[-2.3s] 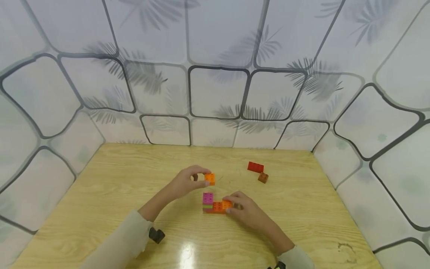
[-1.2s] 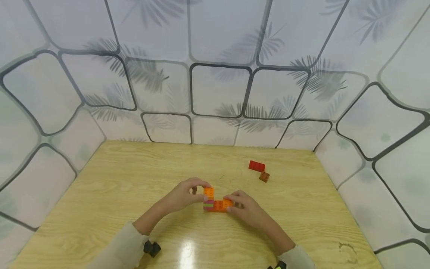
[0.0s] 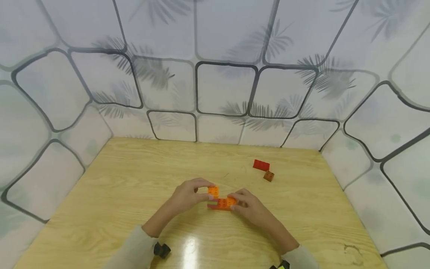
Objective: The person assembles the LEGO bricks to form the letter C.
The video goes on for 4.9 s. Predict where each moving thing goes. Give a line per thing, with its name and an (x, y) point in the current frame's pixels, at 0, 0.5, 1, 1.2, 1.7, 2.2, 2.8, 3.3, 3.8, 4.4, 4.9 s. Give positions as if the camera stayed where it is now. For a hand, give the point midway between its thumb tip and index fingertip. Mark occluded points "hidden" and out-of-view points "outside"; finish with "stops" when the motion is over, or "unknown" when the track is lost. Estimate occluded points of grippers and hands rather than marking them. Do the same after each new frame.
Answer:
long red brick: (261, 165) (261, 165) (261, 165) (261, 165) (261, 165) (261, 165) (259, 164) (258, 164) (253, 164) (241, 174) (231, 181)
right hand: (229, 201) (228, 201) (229, 201) (228, 200) (246, 174) (262, 161) (259, 163) (259, 163) (254, 164) (241, 173) (231, 182)

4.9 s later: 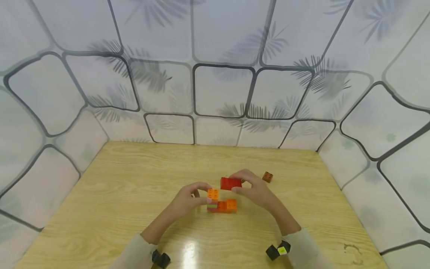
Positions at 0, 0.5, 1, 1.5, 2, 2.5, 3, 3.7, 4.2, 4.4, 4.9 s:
long red brick: (230, 183) (225, 191) stops
right hand: (230, 184) (224, 192) (224, 193) (224, 195) (222, 194) (222, 194) (223, 193) (258, 169) (270, 170) (269, 172) (266, 176)

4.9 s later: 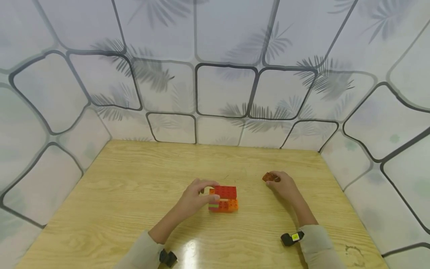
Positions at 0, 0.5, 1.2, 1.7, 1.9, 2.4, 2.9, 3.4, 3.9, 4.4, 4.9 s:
small brown square brick: (268, 177) (261, 179) (243, 193) (240, 195) stops
right hand: (268, 176) (261, 178) (243, 193) (238, 196) stops

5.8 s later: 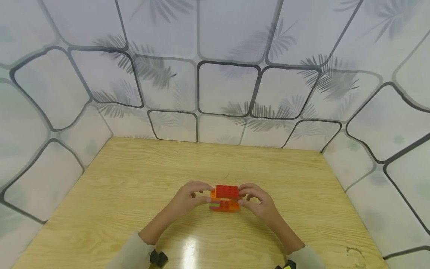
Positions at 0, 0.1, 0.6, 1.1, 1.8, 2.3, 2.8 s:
small orange square brick: (214, 194) (214, 194) (213, 194) (215, 189) (216, 178) stops
long red brick: (227, 191) (227, 191) (227, 191) (226, 182) (225, 172) stops
small brown square brick: (236, 200) (236, 200) (235, 200) (235, 190) (233, 178) stops
left hand: (214, 195) (214, 195) (213, 196) (213, 189) (214, 176) stops
right hand: (240, 199) (240, 199) (239, 200) (237, 188) (235, 177) stops

